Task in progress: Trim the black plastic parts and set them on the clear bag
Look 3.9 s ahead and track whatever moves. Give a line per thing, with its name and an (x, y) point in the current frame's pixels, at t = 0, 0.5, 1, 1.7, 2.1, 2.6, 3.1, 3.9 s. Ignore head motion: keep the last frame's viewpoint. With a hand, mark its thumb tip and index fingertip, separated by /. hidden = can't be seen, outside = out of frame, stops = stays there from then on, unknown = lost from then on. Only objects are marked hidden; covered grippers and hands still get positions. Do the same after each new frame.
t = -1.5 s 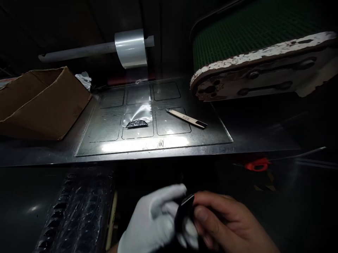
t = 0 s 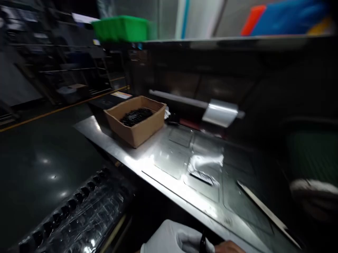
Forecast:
glossy black plastic part: (203, 244) (188, 241) (174, 237) outside outside outside outside outside
beige utility knife: (267, 213) (267, 213) (251, 192) outside outside outside outside outside

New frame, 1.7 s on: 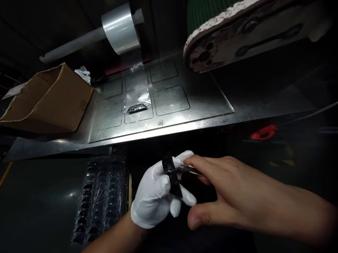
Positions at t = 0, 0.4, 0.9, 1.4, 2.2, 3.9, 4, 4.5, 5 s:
glossy black plastic part: (172, 174) (173, 179) (170, 179) (171, 173) (194, 165) (170, 164) (170, 163) (165, 157) (165, 159)
beige utility knife: (191, 169) (189, 174) (185, 175) (186, 177) (202, 156) (187, 173) (186, 171) (185, 170) (183, 168)
left hand: (168, 173)/(185, 159) (171, 180)/(187, 161) (167, 176)/(185, 163) (169, 170)/(183, 160) (202, 170)/(206, 163) (175, 167)/(178, 156) (174, 165)/(177, 155) (166, 158)/(168, 149) (169, 162)/(165, 150)
right hand: (189, 224)/(186, 181) (183, 224)/(188, 184) (175, 207)/(194, 183) (179, 199)/(197, 187) (215, 161)/(200, 149) (197, 177)/(203, 182) (205, 176)/(204, 182) (202, 176)/(202, 184) (193, 171)/(199, 182)

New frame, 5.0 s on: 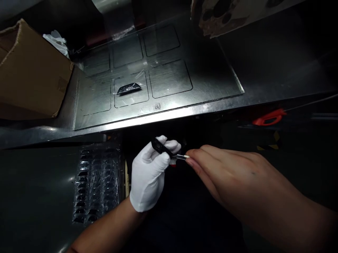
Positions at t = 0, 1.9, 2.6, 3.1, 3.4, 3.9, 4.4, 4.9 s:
glossy black plastic part: (162, 148) (173, 146) (162, 143) (169, 147) (155, 143) (144, 138) (124, 78) (128, 79)
beige utility knife: (182, 157) (236, 75) (236, 75) (236, 75) (236, 75) (236, 75) (236, 75) (236, 79)
red air blow gun: (269, 118) (230, 180) (219, 172) (324, 125) (271, 120) stops
left hand: (167, 152)/(163, 138) (178, 146)/(177, 146) (166, 140)/(167, 139) (172, 149)/(170, 142) (160, 146)/(157, 136) (154, 146)/(152, 130) (137, 101)/(135, 98) (124, 96)/(126, 97)
right hand: (194, 161)/(200, 172) (223, 183)/(224, 179) (217, 176)/(217, 174) (289, 125)/(297, 118) (224, 126)/(223, 130) (158, 144)/(157, 148) (130, 74)/(137, 78) (176, 70)/(173, 73)

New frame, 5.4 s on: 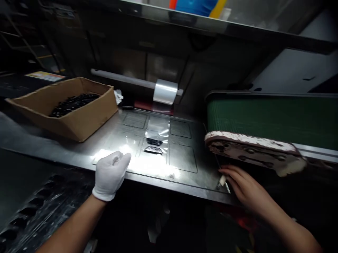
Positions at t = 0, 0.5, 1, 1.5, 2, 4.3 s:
beige utility knife: (222, 181) (184, 161) (150, 144) (184, 155) (191, 158) (198, 164)
left hand: (129, 154)/(113, 168) (143, 139)/(146, 136) (143, 143)/(145, 142) (144, 142)/(147, 142) (152, 152)/(154, 157) (153, 149)/(157, 146)

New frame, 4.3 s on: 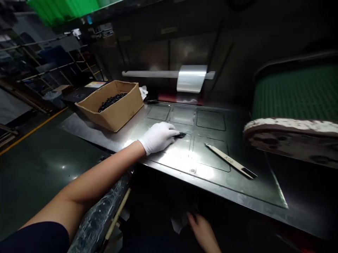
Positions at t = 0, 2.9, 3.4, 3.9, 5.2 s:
glossy black plastic part: (180, 135) (174, 145) stops
glossy black plastic part: (194, 212) (203, 246) (197, 248) outside (194, 252)
clear plastic film strip: (183, 121) (179, 132) stops
left hand: (173, 140)/(178, 138) (211, 247)/(219, 249) (206, 232)/outside (201, 248)/outside (183, 243)/(217, 242)

